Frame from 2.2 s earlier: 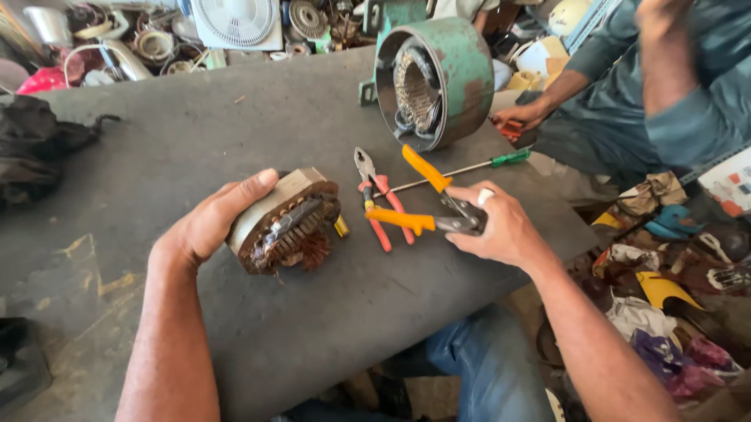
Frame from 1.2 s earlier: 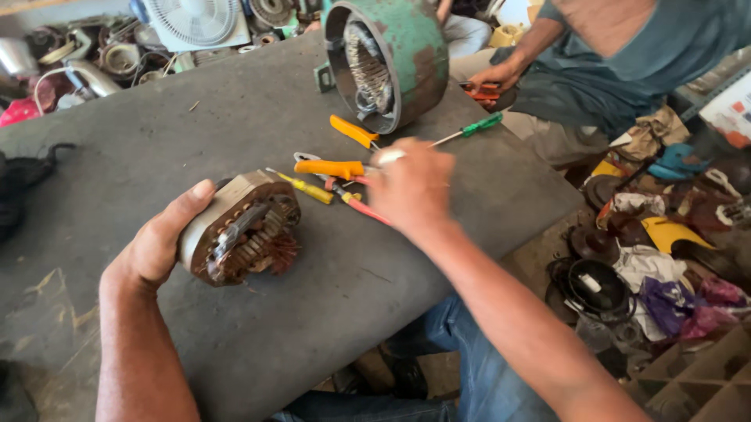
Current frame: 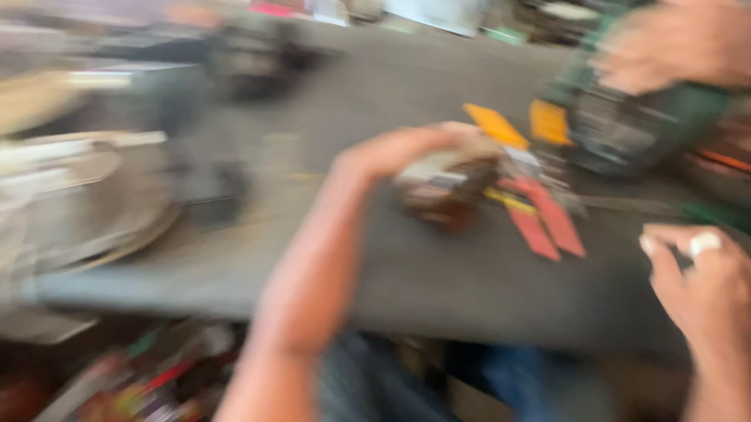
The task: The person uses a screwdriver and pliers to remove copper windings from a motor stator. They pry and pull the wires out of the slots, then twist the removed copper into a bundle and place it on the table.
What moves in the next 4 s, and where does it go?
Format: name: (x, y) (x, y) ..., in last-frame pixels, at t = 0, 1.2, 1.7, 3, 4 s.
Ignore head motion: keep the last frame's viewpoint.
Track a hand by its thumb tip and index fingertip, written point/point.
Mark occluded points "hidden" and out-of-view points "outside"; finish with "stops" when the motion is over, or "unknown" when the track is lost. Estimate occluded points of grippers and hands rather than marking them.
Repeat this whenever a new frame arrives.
small motor stator: (446, 182) (479, 186) (484, 180) (480, 187) (472, 182)
small yellow screwdriver: (507, 199) (507, 199) (507, 199) (548, 193) (527, 231)
left hand: (467, 132)/(486, 135) (518, 162)/(518, 142) (489, 102)/(491, 128) (457, 179)/(459, 172) (459, 181)/(458, 171)
right hand: (651, 246)/(660, 244) (611, 275)/(629, 261) (524, 230)/(522, 215) (546, 204)/(554, 186) (530, 243)/(536, 221)

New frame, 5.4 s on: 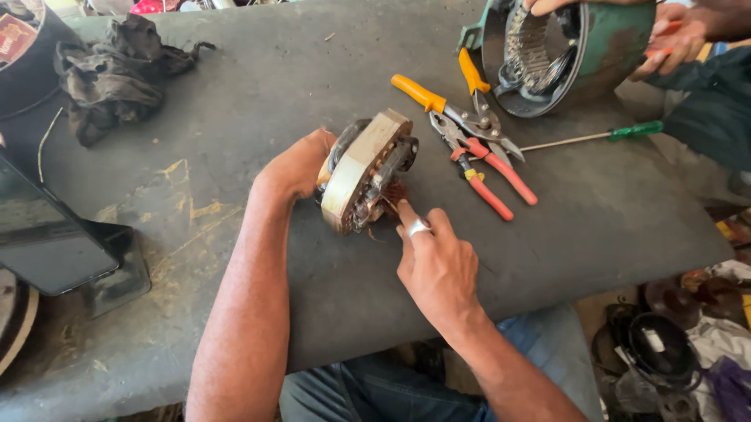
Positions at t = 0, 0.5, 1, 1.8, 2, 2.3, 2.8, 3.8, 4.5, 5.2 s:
small motor stator: (366, 171) (358, 174) (365, 170) (364, 172) (357, 171) (337, 187) (298, 193) (333, 193) (359, 173) (357, 174)
small yellow screwdriver: (397, 211) (413, 206) (390, 207) (450, 219) (474, 173) (433, 218) stops
left hand: (340, 170)/(340, 163) (341, 171)/(344, 162) (347, 172)/(349, 159) (338, 172)/(344, 156) (330, 174)/(337, 147) (335, 196)/(348, 160) (312, 222)/(317, 188) (330, 199)/(335, 169) (344, 181)/(361, 161) (346, 183)/(341, 183)
right hand: (400, 230)/(400, 202) (406, 212)/(406, 182) (400, 231)/(399, 208) (446, 223)/(446, 201) (469, 181)/(465, 160) (478, 53)/outside (491, 87)/(648, 3) (412, 140)/(378, 110) (409, 199)/(424, 193) (381, 228)/(395, 199)

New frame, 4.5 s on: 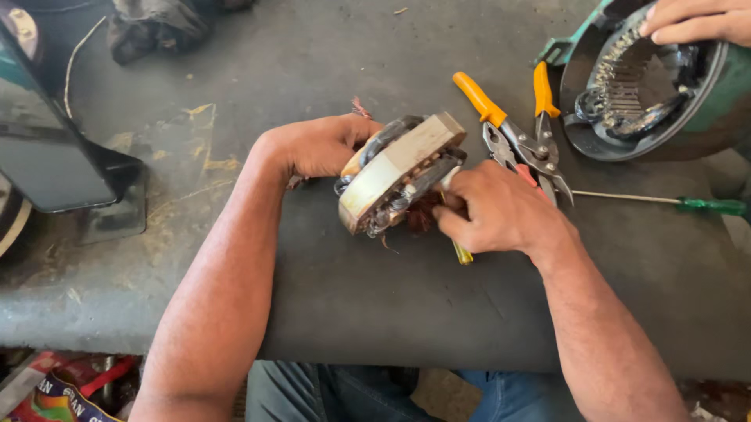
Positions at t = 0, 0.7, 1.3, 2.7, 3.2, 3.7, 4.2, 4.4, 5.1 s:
small motor stator: (399, 173) (396, 174) (397, 180) (419, 175) (412, 178) (399, 175) (398, 176) stops
bundle of copper wire: (422, 213) (421, 213) (423, 216) hidden hidden (413, 210) (427, 202) (420, 209) (407, 213)
left hand: (382, 178)/(403, 162) (382, 180)/(376, 178) (382, 180)/(381, 174) (394, 169)/(402, 162) (375, 172)/(396, 155) (380, 174)/(379, 165) (377, 180)/(381, 165) (377, 175)/(383, 160) (381, 186)/(390, 168)
right hand: (444, 215)/(461, 214) (407, 238)/(430, 211) (456, 215)/(445, 192) (412, 212)/(430, 208) (424, 221)/(447, 217) (406, 211)/(422, 203) (412, 207)/(439, 207) (415, 227)/(441, 204) (413, 205)/(447, 207)

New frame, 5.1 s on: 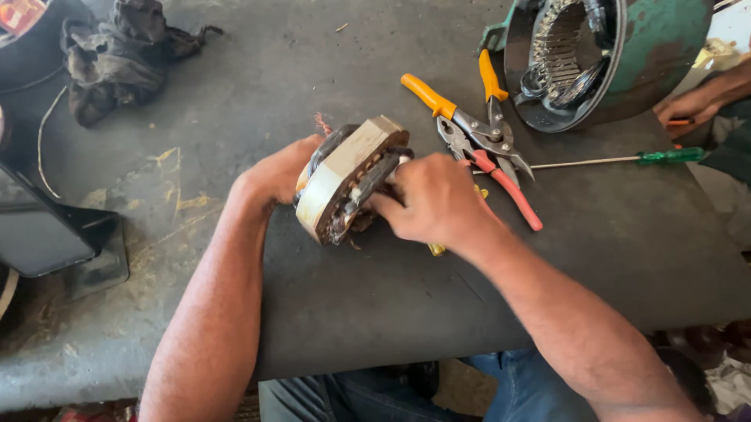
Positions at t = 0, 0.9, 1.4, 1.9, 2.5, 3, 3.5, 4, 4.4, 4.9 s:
bundle of copper wire: (370, 212) (381, 206) (384, 204) (379, 204) (379, 205) (385, 203) (376, 202) (314, 124) (322, 122) (311, 125)
left hand: (344, 190)/(351, 171) (339, 186)/(347, 169) (338, 187)/(344, 178) (339, 189)/(350, 179) (343, 183)/(344, 166) (341, 180)/(346, 170) (341, 186)/(351, 166) (339, 180)/(348, 149) (347, 178)/(355, 160) (341, 185)/(352, 172)
right hand: (372, 203)/(405, 198) (381, 209)/(386, 200) (389, 223)/(416, 205) (392, 219)/(406, 195) (378, 206)/(386, 198) (382, 223)/(413, 205) (390, 210)/(394, 198) (374, 198)/(397, 200) (378, 201)/(399, 190) (376, 224)/(399, 202)

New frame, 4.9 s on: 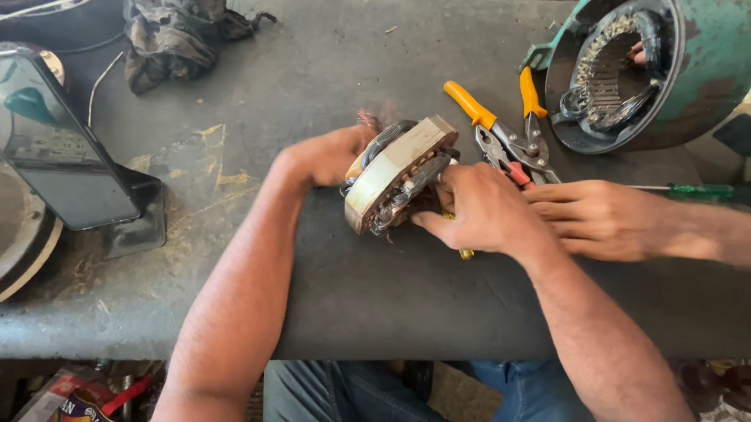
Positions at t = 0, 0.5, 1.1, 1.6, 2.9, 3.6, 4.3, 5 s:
bundle of copper wire: (368, 120) (370, 120) (383, 122) (387, 114) (360, 125) (355, 103) (259, 10) (271, 2)
left hand: (387, 180)/(396, 170) (385, 181)/(390, 165) (385, 173)/(396, 159) (374, 167)/(381, 156) (331, 136)/(341, 122) (337, 142)/(337, 115) (268, 47)/(252, 26) (310, 33)/(292, 17)
right hand: (420, 221)/(445, 203) (432, 207)/(446, 190) (430, 200)/(442, 197) (426, 199)/(452, 197) (424, 193)/(419, 131) (415, 213)/(416, 127) (410, 218)/(420, 129) (423, 207)/(424, 120)

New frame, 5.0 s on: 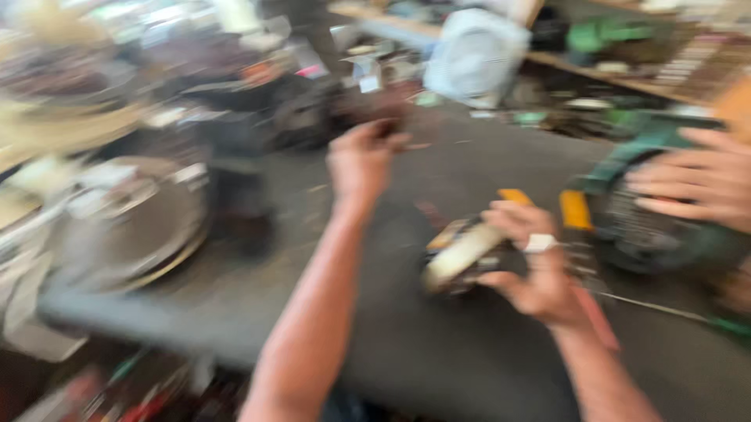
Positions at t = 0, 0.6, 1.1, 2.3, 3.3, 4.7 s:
bundle of copper wire: (381, 111) (391, 121) (449, 153) (478, 143) (463, 156) (329, 157)
left hand: (404, 136)/(392, 123) (416, 154)/(420, 137) (443, 170)/(442, 141) (453, 165)/(460, 155) (468, 162)/(478, 147) (376, 190)/(351, 212)
right hand: (484, 284)/(491, 217) (452, 204)/(403, 160) (464, 157)/(458, 134) (476, 143)/(469, 142) (474, 161)/(476, 143) (535, 211)/(536, 206)

